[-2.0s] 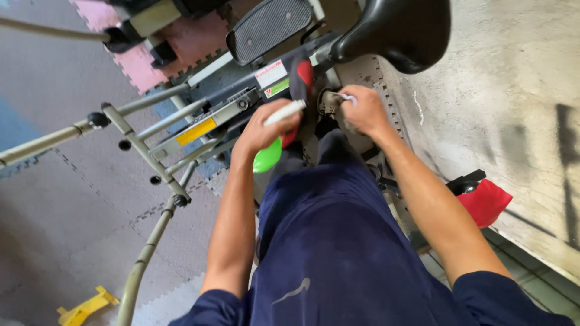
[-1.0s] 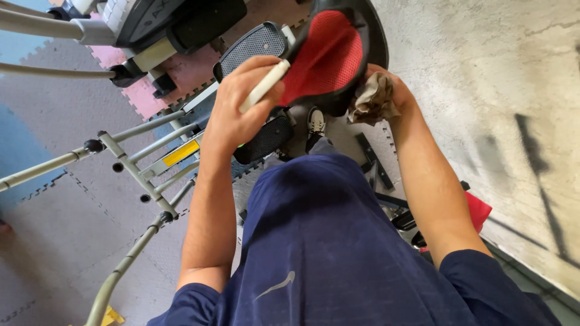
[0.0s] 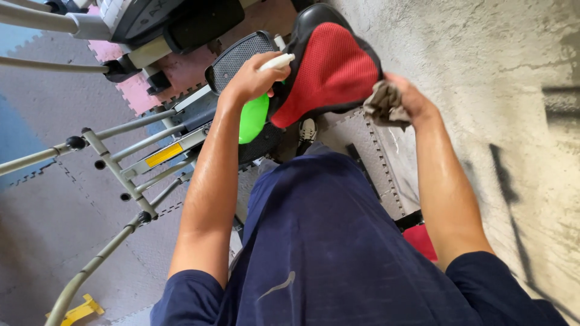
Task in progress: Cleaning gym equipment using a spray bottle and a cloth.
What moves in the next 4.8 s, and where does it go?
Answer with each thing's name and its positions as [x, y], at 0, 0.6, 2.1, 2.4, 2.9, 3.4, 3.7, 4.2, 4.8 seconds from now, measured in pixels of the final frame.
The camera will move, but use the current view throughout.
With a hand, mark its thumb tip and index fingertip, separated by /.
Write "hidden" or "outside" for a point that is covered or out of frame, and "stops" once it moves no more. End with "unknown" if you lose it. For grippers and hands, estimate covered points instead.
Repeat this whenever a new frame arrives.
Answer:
green spray bottle with white nozzle: [259, 98] [261, 84] [260, 55] [261, 58] [250, 73] [240, 102] [248, 107] [252, 84] [251, 84]
dirty grey-white cloth: [386, 104] [373, 108] [359, 30] [373, 21] [365, 16] [343, 37] [356, 27] [354, 8] [344, 9]
red and black mesh seat cover: [324, 74] [320, 79] [319, 66] [322, 66] [319, 66] [311, 79] [317, 73] [319, 59] [317, 58]
left hand: [283, 72]/[280, 46] [292, 55]/[288, 46] [307, 35]/[309, 18] [304, 30]/[305, 18] [292, 44]/[294, 27] [262, 88]/[260, 50] [274, 85]/[271, 67] [297, 47]/[294, 28] [296, 57]/[297, 32]
right hand: [380, 76]/[367, 88] [366, 79]/[360, 87] [345, 13]/[339, 9] [345, 9]/[335, 3] [333, 4]/outside [319, 19]/[307, 9] [335, 6]/outside outside outside

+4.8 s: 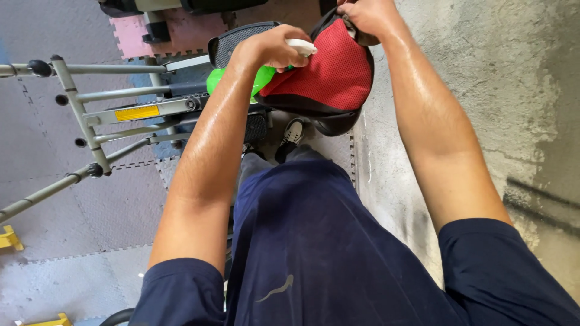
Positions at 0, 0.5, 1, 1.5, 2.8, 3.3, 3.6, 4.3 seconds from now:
green spray bottle with white nozzle: [249, 74] [251, 69] [262, 73] [274, 85] [277, 96] [274, 87] stops
dirty grey-white cloth: [364, 34] [383, 62] [372, 133] [363, 141] [379, 89] [378, 59] [376, 52] [388, 65]
red and black mesh seat cover: [323, 72] [329, 75] [340, 77] [337, 72] [328, 81] [336, 81] [336, 77] [335, 70]
left hand: [303, 65]/[312, 40] [310, 68]/[318, 42] [321, 98]/[346, 62] [334, 114]/[359, 72] [318, 136]/[355, 82] [332, 131]/[358, 78] [327, 128]/[359, 76] [330, 129]/[362, 73]
right hand: [340, 8]/[341, 6] [365, 46]/[352, 31] [362, 107]/[359, 109] [370, 116]/[366, 112] [362, 55]/[359, 56] [366, 32]/[368, 46] [356, 28]/[360, 42] [369, 33]/[367, 40]

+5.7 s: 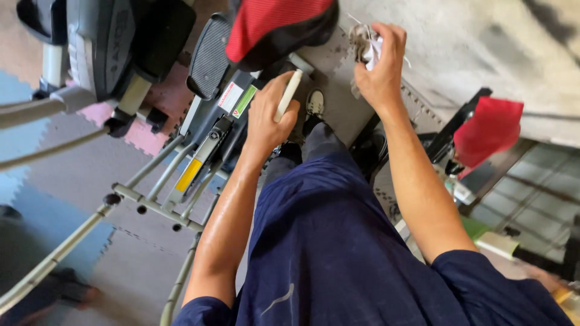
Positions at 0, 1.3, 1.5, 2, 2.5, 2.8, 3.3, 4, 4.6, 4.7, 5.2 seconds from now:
green spray bottle with white nozzle: [283, 104] [455, 130] [458, 124] [478, 110] [460, 117] [458, 117] [458, 117] [453, 117] [446, 118] [452, 125] [452, 127]
dirty grey-white cloth: [365, 49] [477, 173] [475, 179] [479, 173] [503, 137] [502, 138] [505, 129] [500, 118] [505, 131] [479, 143] [501, 116]
left hand: [293, 104]/[292, 73] [479, 149]/[484, 146] [482, 143]/[479, 143] [495, 126]/[510, 125] [476, 139]/[494, 127] [473, 136]/[487, 123] [475, 131]/[490, 122] [461, 124]/[484, 108] [461, 128]/[483, 124] [465, 126]/[486, 117] [468, 128]/[483, 119]
right hand: [365, 65]/[376, 26] [478, 176]/[492, 170] [470, 179]/[485, 178] [487, 173]/[498, 177] [504, 142]/[510, 134] [511, 140]/[501, 137] [505, 134]/[521, 120] [485, 123]/[489, 116] [487, 141]/[499, 123] [466, 158]/[475, 138] [499, 121]/[506, 116]

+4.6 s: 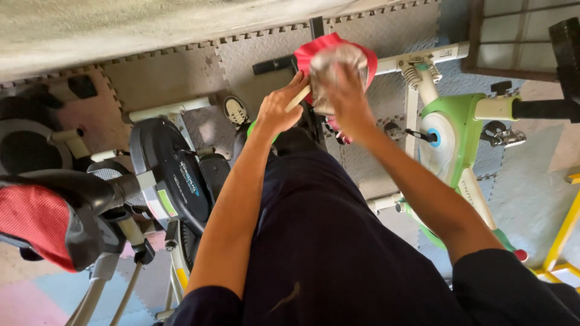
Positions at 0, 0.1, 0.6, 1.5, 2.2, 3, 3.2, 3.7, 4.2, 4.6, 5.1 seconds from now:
green spray bottle with white nozzle: [272, 115] [283, 118] [283, 121] [276, 113] [259, 109] [275, 146] [281, 144] [273, 132] [267, 129] [266, 130] [263, 125]
dirty grey-white cloth: [335, 72] [332, 96] [337, 38] [350, 102] [336, 105] [299, 176] [297, 170] [306, 90] [312, 96] [311, 100] [308, 90]
left hand: [294, 108]/[313, 82] [295, 106]/[308, 75] [298, 105]/[309, 77] [304, 109]/[307, 73] [287, 111]/[303, 81] [299, 144]/[300, 135] [299, 139]/[304, 128] [285, 126]/[287, 115] [276, 126]/[279, 114] [276, 124]/[277, 114] [273, 123]/[274, 111]
right hand: [331, 96]/[321, 73] [335, 118]/[321, 98] [341, 43]/[340, 34] [342, 114]/[356, 92] [337, 121]/[329, 94] [307, 189]/[303, 174] [304, 179]/[299, 166] [310, 102]/[307, 90] [305, 109]/[306, 98] [321, 109]/[315, 99] [307, 88]/[313, 83]

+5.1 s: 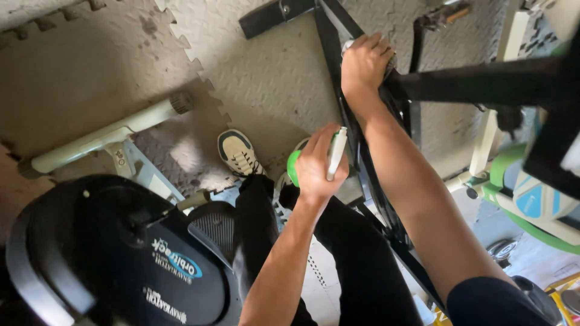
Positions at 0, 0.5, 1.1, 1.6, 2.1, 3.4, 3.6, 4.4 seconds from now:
green spray bottle with white nozzle: [314, 161] [300, 121] [292, 116] [287, 110] [277, 106] [269, 98] stops
dirty grey-white cloth: [362, 51] [322, 10] [355, 35] outside [305, 24] [280, 12] [250, 34] [256, 37]
left hand: [335, 150]/[335, 126] [320, 98]/[318, 72] [313, 95]/[309, 68] [305, 93]/[302, 66] [298, 94]/[294, 63] [289, 86]/[282, 56] [293, 92]/[280, 59] [290, 91]/[281, 58]
right hand: [360, 46]/[373, 34] [324, 4]/outside [353, 33]/[368, 20] outside [303, 39]/[295, 18] [287, 22]/[287, 5] [263, 38]/[255, 23] [266, 41]/[258, 30]

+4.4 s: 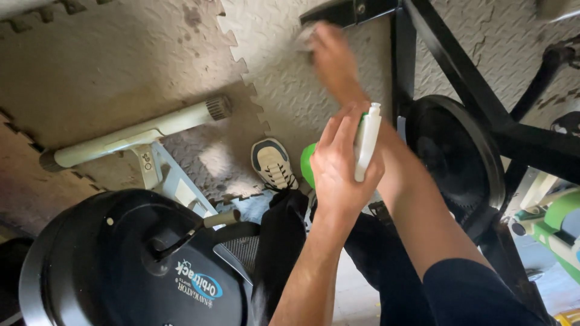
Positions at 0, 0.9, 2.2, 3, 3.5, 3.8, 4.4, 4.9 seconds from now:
green spray bottle with white nozzle: [335, 157] [359, 162] [395, 221] [390, 254] [362, 211] [363, 179] [364, 182] [379, 196]
dirty grey-white cloth: [308, 40] [390, 39] [485, 87] [432, 50] [447, 49] [458, 59] [477, 76] [451, 59]
left hand: [366, 146]/[363, 104] [395, 154]/[397, 116] [423, 211]/[433, 179] [431, 259]/[443, 223] [392, 199]/[389, 169] [390, 166]/[386, 137] [400, 175]/[392, 138] [409, 189]/[406, 157]
right hand: [319, 45]/[313, 31] [389, 45]/[403, 26] [459, 98]/[459, 74] [430, 56]/[433, 45] [427, 52]/[431, 42] [407, 33]/[407, 35] [449, 65]/[453, 66] [433, 58]/[441, 37]

